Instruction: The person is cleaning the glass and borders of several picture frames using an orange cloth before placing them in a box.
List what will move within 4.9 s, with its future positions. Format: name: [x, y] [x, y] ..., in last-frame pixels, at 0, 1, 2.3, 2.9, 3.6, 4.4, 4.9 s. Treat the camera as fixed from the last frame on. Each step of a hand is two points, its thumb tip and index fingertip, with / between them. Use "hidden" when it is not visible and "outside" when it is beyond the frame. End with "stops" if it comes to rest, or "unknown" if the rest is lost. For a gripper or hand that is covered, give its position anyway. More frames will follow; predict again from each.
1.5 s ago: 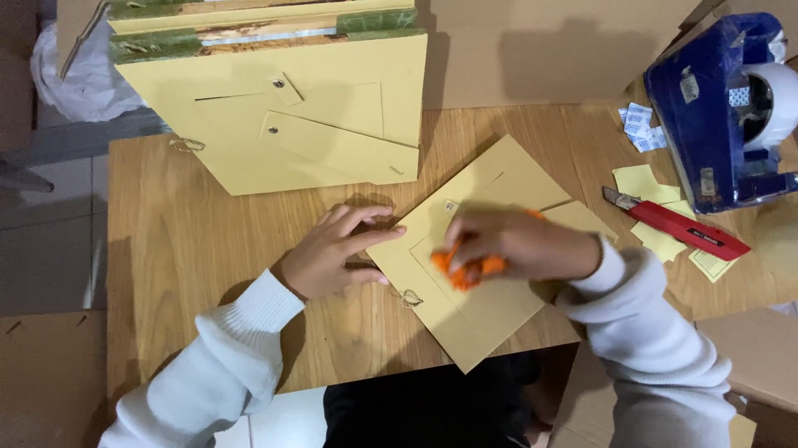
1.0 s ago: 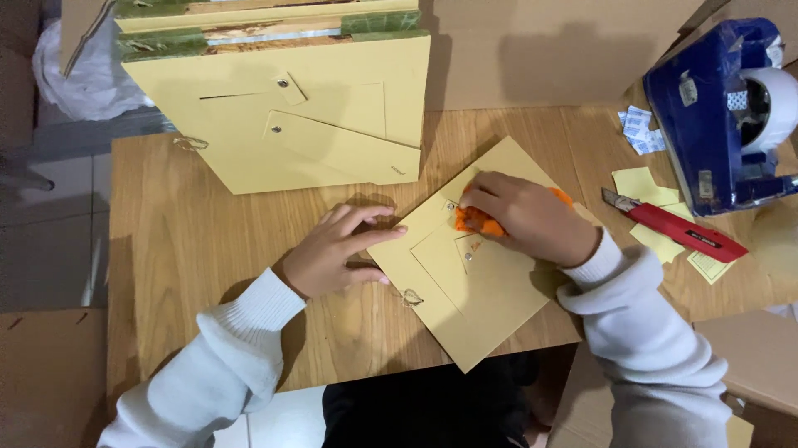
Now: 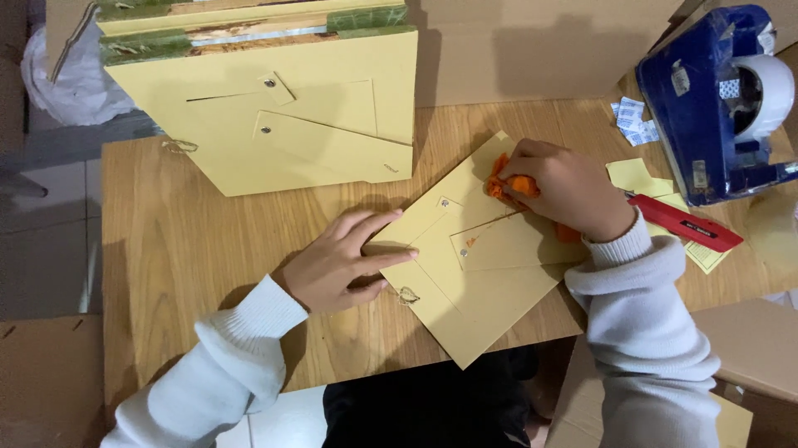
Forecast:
orange cloth: [514, 185] [622, 194] [600, 138] [529, 213] [589, 240] [507, 288] [493, 282]
yellow-backed picture frame with stand: [484, 248] [491, 245] [471, 253] [454, 254] [451, 258] stops
left hand: [383, 283]/[408, 256] [398, 294]/[421, 252] [485, 273]/[497, 231] [467, 272]/[467, 226] [477, 285]/[471, 209] [472, 286]/[485, 216] [468, 284]/[484, 218]
right hand: [511, 193]/[508, 183] [605, 195]/[628, 217] [580, 109]/[582, 108] [508, 193]/[510, 182] [603, 226]/[601, 231] [496, 291]/[512, 276] [487, 283]/[481, 272]

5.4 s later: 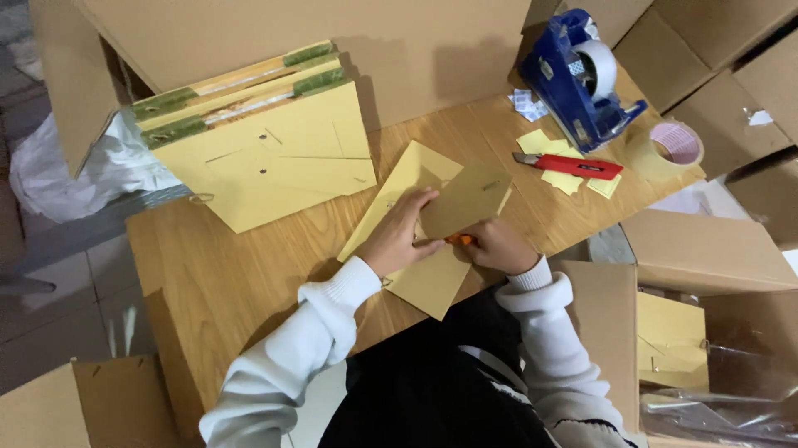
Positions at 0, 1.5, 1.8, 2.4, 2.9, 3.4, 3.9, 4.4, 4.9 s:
orange cloth: [460, 239] [460, 171] [498, 225] [508, 224] [491, 241] [420, 230] [404, 297] [438, 306] [484, 212]
left hand: [444, 245]/[436, 191] [443, 238]/[447, 194] [444, 240]/[445, 201] [442, 238]/[445, 201] [440, 234]/[443, 199] [400, 198]/[421, 186] [388, 189]/[408, 178] stops
right hand: [461, 244]/[451, 236] [475, 215]/[468, 203] [514, 231]/[501, 216] [532, 238]/[514, 227] [454, 253]/[442, 237] [415, 253]/[412, 233] [402, 319]/[397, 315] [445, 313]/[445, 317] [480, 228]/[480, 216]

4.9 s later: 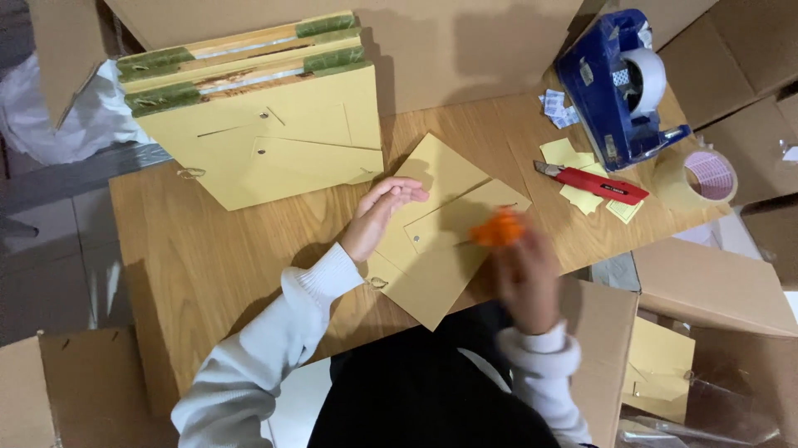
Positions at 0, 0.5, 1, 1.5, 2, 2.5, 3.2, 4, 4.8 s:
orange cloth: [499, 229] [465, 188] [459, 178] [467, 180] [449, 172] [458, 204] [467, 209] [437, 252] [457, 270]
left hand: [397, 187]/[419, 181] [390, 188]/[408, 185] [424, 212]/[425, 187] [425, 213]/[425, 187] [408, 204]/[417, 179] [383, 189]/[407, 166] [393, 201]/[410, 172] [393, 203]/[411, 174] [408, 220]/[417, 183]
right hand: [492, 245]/[494, 233] [468, 203]/[462, 188] [464, 192]/[455, 184] [453, 195]/[449, 182] [438, 182]/[429, 173] [432, 208]/[417, 205] [435, 211]/[425, 208] [412, 272]/[407, 269] [454, 285]/[437, 288]

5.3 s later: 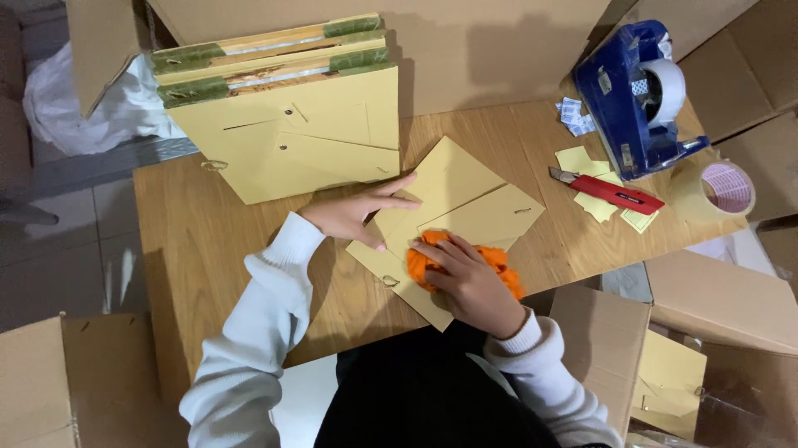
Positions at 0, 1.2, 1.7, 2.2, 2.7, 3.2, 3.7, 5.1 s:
orange cloth: [456, 261] [464, 279] [472, 275] [483, 197] [479, 159] [457, 180] [477, 158] [404, 251]
left hand: [379, 249]/[418, 208] [384, 248]/[418, 202] [385, 248]/[418, 203] [385, 247]/[417, 201] [387, 247]/[419, 201] [385, 248]/[414, 184] [385, 247]/[412, 185] [369, 209]/[405, 188]
right hand: [435, 280]/[427, 278] [467, 299]/[454, 299] [471, 288]/[458, 291] [479, 208]/[468, 201] [466, 163]/[474, 152] [426, 188]/[427, 173] [464, 155]/[475, 151] [372, 285]/[362, 269]

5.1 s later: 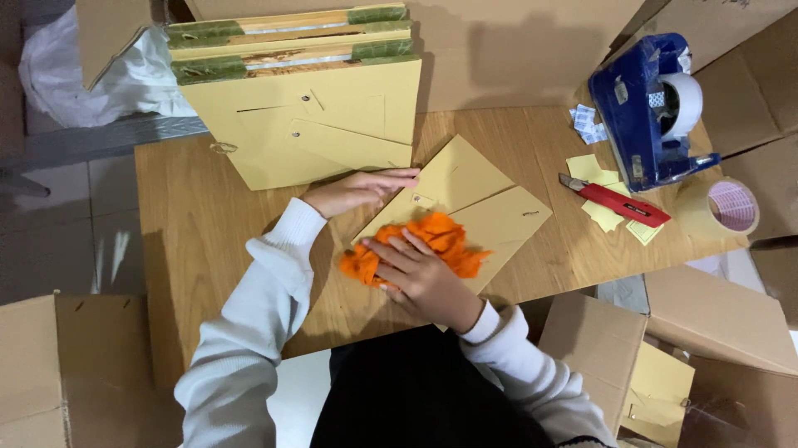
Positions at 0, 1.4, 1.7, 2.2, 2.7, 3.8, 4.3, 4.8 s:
orange cloth: [411, 249] [461, 296] [522, 243] [429, 300] [527, 237] [544, 249] [439, 208] [539, 189]
yellow-backed picture frame with stand: [451, 230] [452, 229] [453, 230] [453, 230] [454, 228] [430, 245] stops
left hand: [378, 204]/[416, 184] [391, 215]/[418, 177] stops
right hand: [378, 281]/[367, 263] [453, 311]/[461, 308] [526, 251]/[533, 262] [419, 311]/[427, 308] [532, 237]/[537, 227] [558, 228]/[553, 240] [430, 227]/[423, 208] [552, 191]/[553, 189]

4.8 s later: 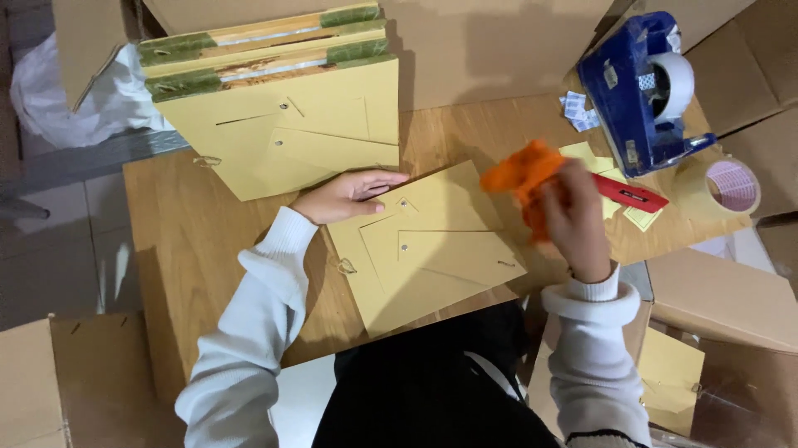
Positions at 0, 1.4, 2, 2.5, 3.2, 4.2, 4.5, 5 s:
orange cloth: [529, 182] [451, 215] [428, 211] [430, 204] [454, 168] [578, 126] [408, 231] [566, 121]
yellow-backed picture frame with stand: [424, 246] [421, 247] [422, 245] [421, 246] [422, 249] [484, 199] [495, 195] [470, 199]
left hand: [383, 211]/[403, 176] [384, 212]/[401, 177] [382, 210]/[401, 175] [382, 211]/[402, 176] [365, 237]/[377, 192] [431, 236]/[445, 195] [417, 248]/[421, 243] [418, 232]/[428, 196]
right hand: [542, 184]/[543, 182] [445, 236]/[456, 202] [422, 225]/[408, 205] [439, 223]/[408, 213] [441, 172]/[448, 157] [564, 127]/[569, 118] [402, 260]/[396, 247] [560, 118]/[556, 113]

